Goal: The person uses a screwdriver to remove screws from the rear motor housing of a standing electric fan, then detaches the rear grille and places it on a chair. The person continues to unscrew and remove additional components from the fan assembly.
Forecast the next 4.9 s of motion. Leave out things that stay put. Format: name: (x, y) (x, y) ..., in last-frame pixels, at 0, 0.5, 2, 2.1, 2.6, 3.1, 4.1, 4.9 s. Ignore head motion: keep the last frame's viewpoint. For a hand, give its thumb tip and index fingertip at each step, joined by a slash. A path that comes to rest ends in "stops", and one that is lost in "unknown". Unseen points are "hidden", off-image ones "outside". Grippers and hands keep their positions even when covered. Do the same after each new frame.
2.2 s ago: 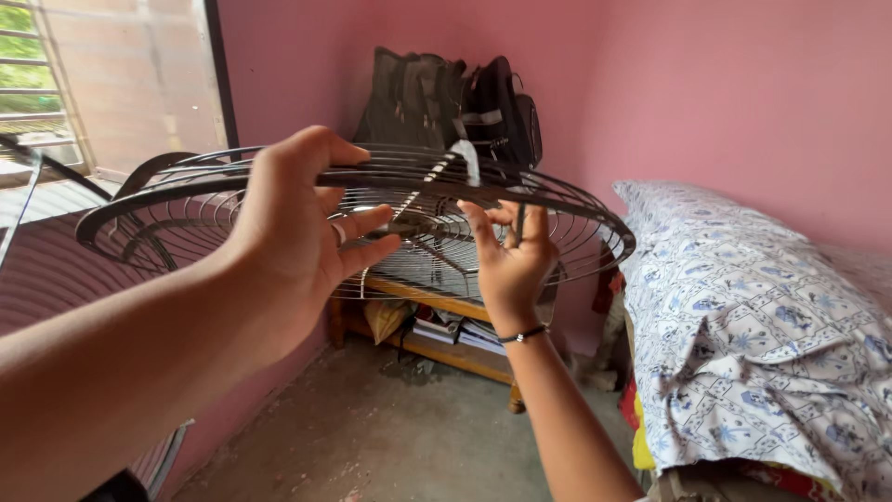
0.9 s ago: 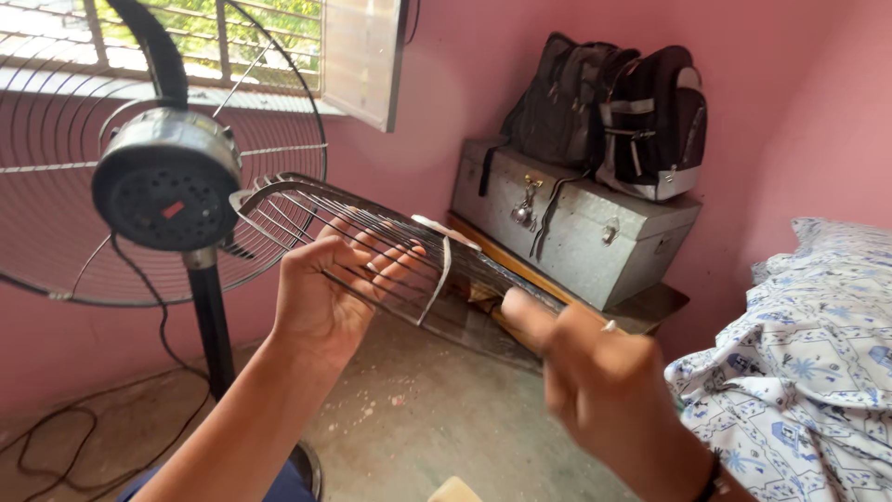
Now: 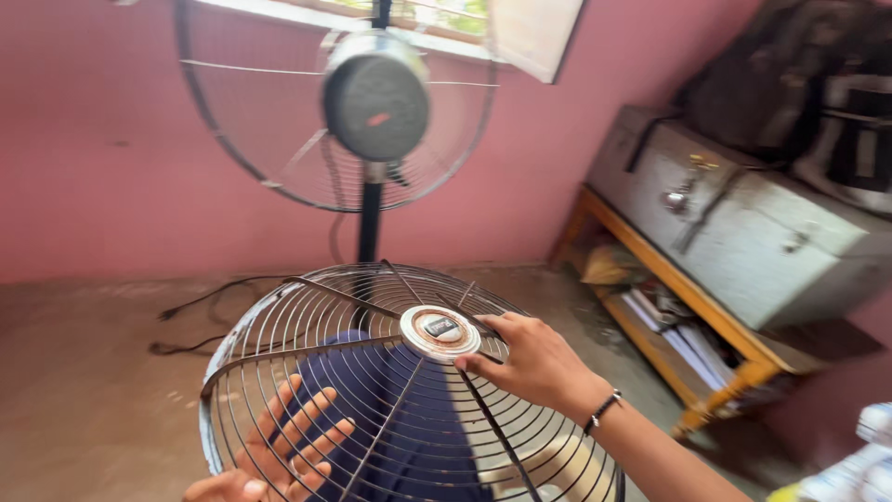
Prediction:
round wire fan grille: (418, 383) (381, 399) (347, 417) (347, 412) (343, 415) (340, 413) (340, 413) (502, 322)
green-handled screwdriver: (477, 323) (390, 338) (462, 414) (460, 413) (462, 420) (462, 419) (462, 424) (709, 222)
left hand: (274, 464)/(301, 376) (234, 489)/(255, 445) (384, 403)/(345, 388) (381, 407)/(348, 387) (373, 416)/(358, 371) (375, 414)/(371, 364) (387, 419)/(375, 360) (486, 316)/(464, 278)
right hand: (456, 367)/(478, 320) (368, 390)/(397, 334) (397, 382)/(392, 367) (398, 382)/(392, 366) (398, 384)/(395, 371) (403, 385)/(397, 370) (399, 383)/(396, 370) (665, 232)/(692, 235)

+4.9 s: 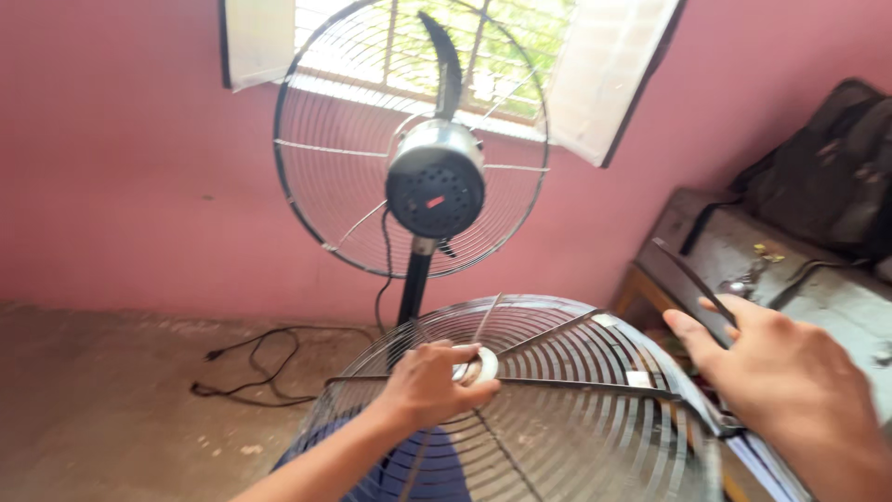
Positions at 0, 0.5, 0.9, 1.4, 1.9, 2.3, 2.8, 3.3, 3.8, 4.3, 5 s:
round wire fan grille: (509, 397) (670, 370) (768, 322) (867, 340) (730, 296) (554, 322) (374, 476) (355, 472) (354, 477) (363, 481) (360, 486)
green-handled screwdriver: (725, 314) (873, 270) outside outside outside (715, 350) (603, 472) outside (433, 458) (437, 463) (439, 468)
left hand: (493, 390)/(475, 347) (651, 364)/(609, 303) (673, 303)/(635, 247) (688, 225)/(665, 100) (634, 268)/(611, 188) (470, 357)/(446, 259) outside outside (332, 501)/(343, 439) (342, 493)/(342, 437) outside/(341, 442)
right hand: (677, 320)/(710, 324) (859, 333)/outside (861, 185)/outside (816, 255)/outside (798, 321)/(845, 239) (646, 393)/(695, 337) outside outside (390, 455)/(379, 449) (395, 461)/(378, 447) (388, 461)/(386, 458)

